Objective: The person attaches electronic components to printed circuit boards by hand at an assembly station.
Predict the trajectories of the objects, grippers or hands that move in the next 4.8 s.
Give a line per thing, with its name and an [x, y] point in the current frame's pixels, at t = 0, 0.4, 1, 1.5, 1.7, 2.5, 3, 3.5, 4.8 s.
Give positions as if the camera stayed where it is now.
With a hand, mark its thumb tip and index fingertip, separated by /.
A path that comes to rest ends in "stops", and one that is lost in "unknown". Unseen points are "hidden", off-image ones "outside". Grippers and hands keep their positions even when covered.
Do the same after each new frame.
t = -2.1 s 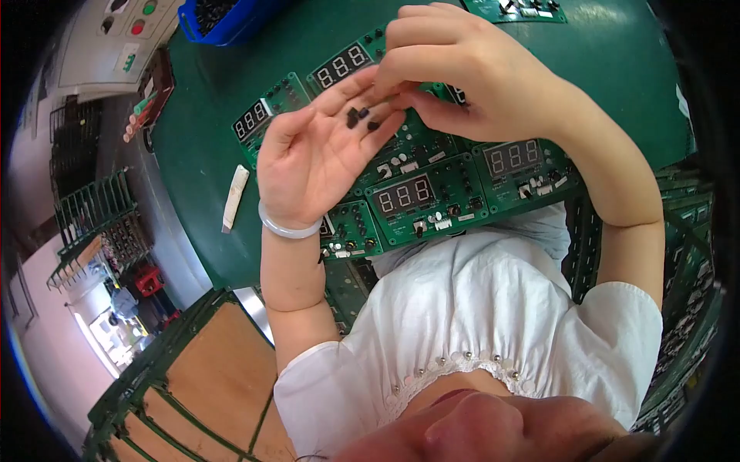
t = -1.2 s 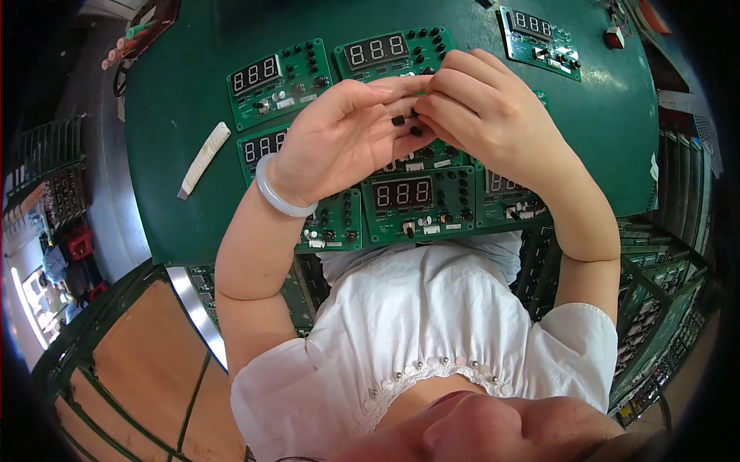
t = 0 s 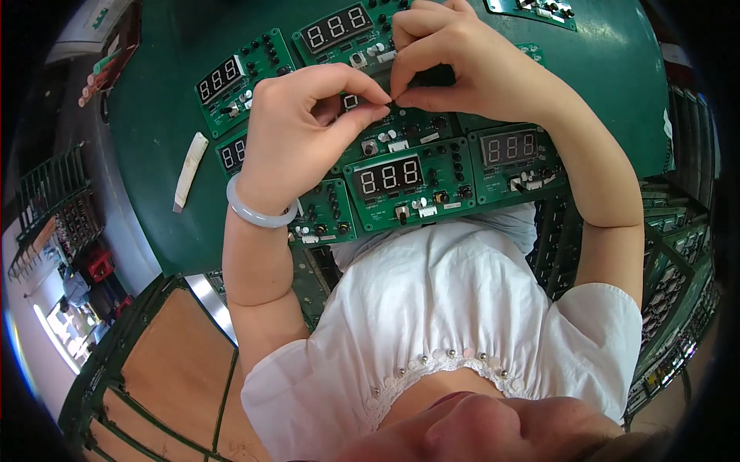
green circuit board with digit display: [532, 10] [532, 10] [532, 10] [532, 10] [532, 10] [532, 10] [532, 10] outside [471, 21]
left hand: [371, 117]/[377, 100] [374, 116]/[382, 107] [382, 118]/[388, 104] [383, 119]/[389, 103] [382, 125]/[380, 116] [387, 113]/[371, 100] [377, 93]/[362, 83] [372, 85]/[360, 74] [492, 197]/[502, 167]
right hand: [418, 106]/[416, 99] [423, 105]/[425, 100] [420, 99]/[425, 99] [436, 75]/[438, 73] [439, 57]/[444, 54] [470, 11]/[472, 5] outside outside [453, 26]/outside

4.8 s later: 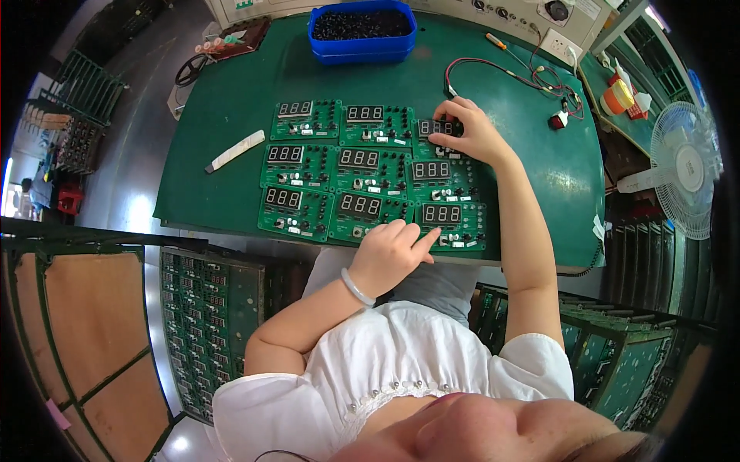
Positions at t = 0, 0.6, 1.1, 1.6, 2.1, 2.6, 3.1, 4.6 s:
handful of small black caps: hidden hidden hidden hidden hidden [389, 188] [408, 174] hidden
left hand: [428, 258]/[439, 232] [419, 250]/[425, 229] [432, 252]/[434, 205] [429, 253]/[422, 205] [427, 257]/[421, 210] [374, 157]/[404, 162] [384, 140]/[421, 146] [324, 33]/[331, 24]
right hand: [434, 141]/[440, 121] [422, 137]/[428, 117] [433, 134]/[438, 116] [425, 138]/[431, 119] [431, 135]/[438, 118] [443, 124]/[443, 115] [428, 176]/[425, 169] [471, 133]/[470, 128]

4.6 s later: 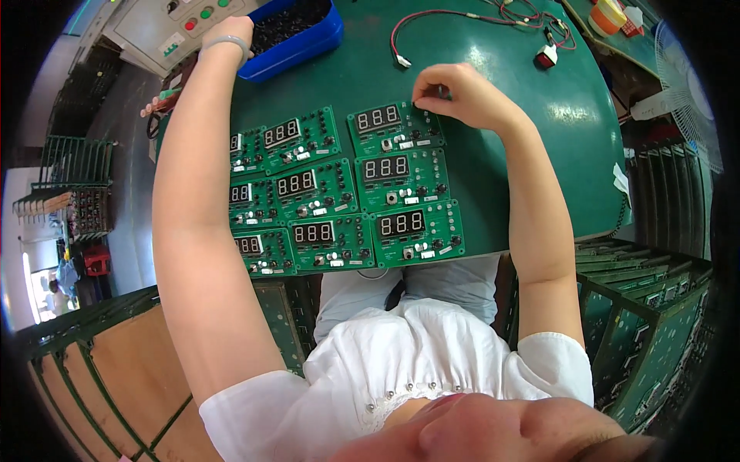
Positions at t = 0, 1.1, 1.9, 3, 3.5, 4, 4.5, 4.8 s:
handful of small black caps: hidden hidden [310, 19] [395, 89] [359, 73] hidden hidden hidden
left hand: [239, 52]/[243, 39] [227, 37]/[230, 28] [313, 13]/[321, 11] [400, 91]/[415, 85] [369, 60]/[380, 73] [399, 104]/[391, 97] [403, 112]/[396, 105] [403, 107]/[394, 99]
right hand: [424, 103]/[422, 97] [416, 98]/[414, 91] [417, 65]/[411, 46] [406, 85]/[399, 73] [424, 86]/[425, 84] [426, 97]/[427, 97] [430, 98]/[425, 94] [431, 95]/[428, 90]

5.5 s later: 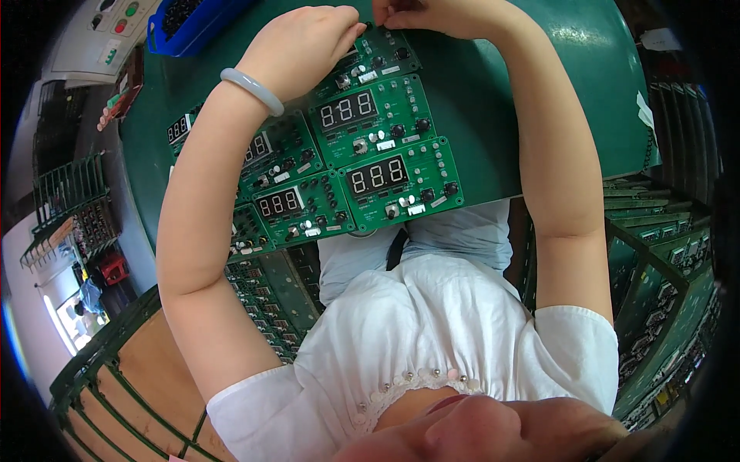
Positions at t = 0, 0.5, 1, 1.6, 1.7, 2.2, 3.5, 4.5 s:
left hand: [352, 36]/[334, 34] [347, 36]/[330, 34] [331, 33]/[315, 46] [325, 16]/[333, 41] [327, 16]/[335, 40] [329, 18]/[351, 35] [362, 41]/[360, 35] [312, 5]/[337, 19]
right hand: [391, 29]/[385, 24] [398, 37]/[382, 22] [393, 36]/[374, 27] [355, 30]/[351, 19] [353, 29]/[349, 14] [371, 14]/[372, 2] [405, 40]/[394, 36] [350, 18]/[342, 8]

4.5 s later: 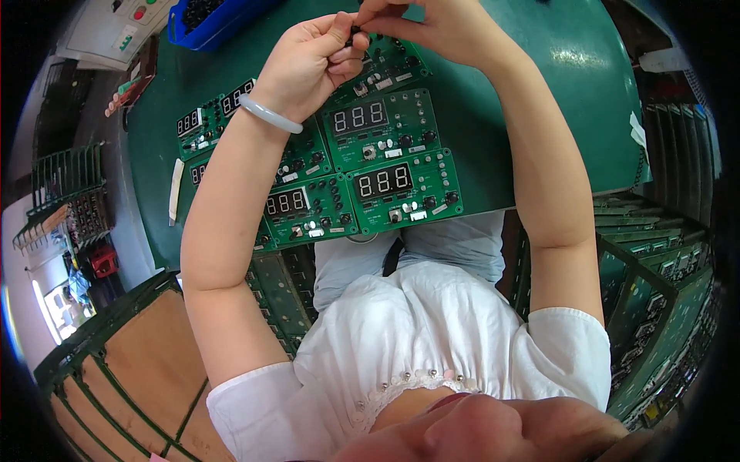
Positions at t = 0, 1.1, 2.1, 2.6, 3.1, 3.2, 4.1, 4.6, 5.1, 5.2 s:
left hand: [348, 12]/[369, 29] [320, 223]/[351, 221] [417, 232]/[428, 244] stops
right hand: [383, 30]/[377, 19] [403, 53]/[409, 48] [400, 52]/[408, 39] [415, 27]/[425, 27] [410, 35]/[419, 33] [412, 31]/[419, 31] [415, 44]/[417, 33] [413, 51]/[413, 34] [414, 58]/[411, 35] [417, 58]/[412, 34]

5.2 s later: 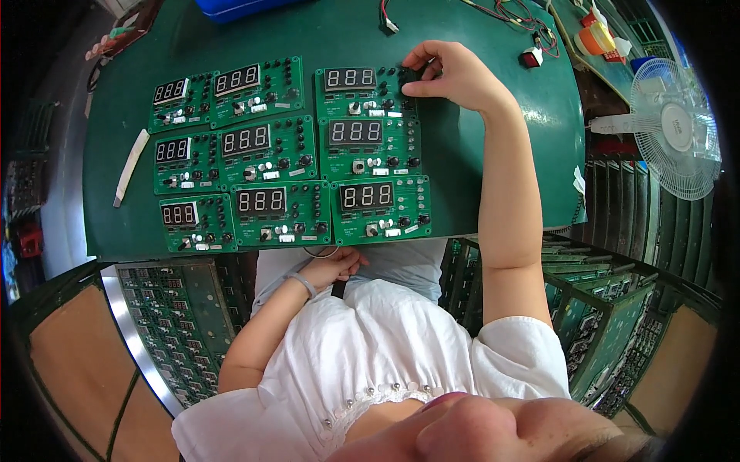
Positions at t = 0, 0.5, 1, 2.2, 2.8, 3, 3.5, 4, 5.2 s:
handful of small black caps: hidden hidden hidden hidden hidden hidden hidden [345, 149] [368, 137]
left hand: [360, 255]/[367, 265] [361, 255]/[367, 265] [361, 254]/[367, 265] [363, 254]/[369, 265] [362, 252]/[369, 261] [360, 251]/[369, 259] [353, 280]/[363, 290] [338, 124]/[372, 119] [356, 119]/[392, 108]
right hand: [406, 90]/[408, 68] [385, 85]/[404, 65] [384, 84]/[402, 66] [384, 65]/[409, 68] [390, 69]/[387, 63] [391, 69]/[387, 64] [396, 43]/[394, 33] [408, 87]/[403, 79] [396, 132]/[393, 120]

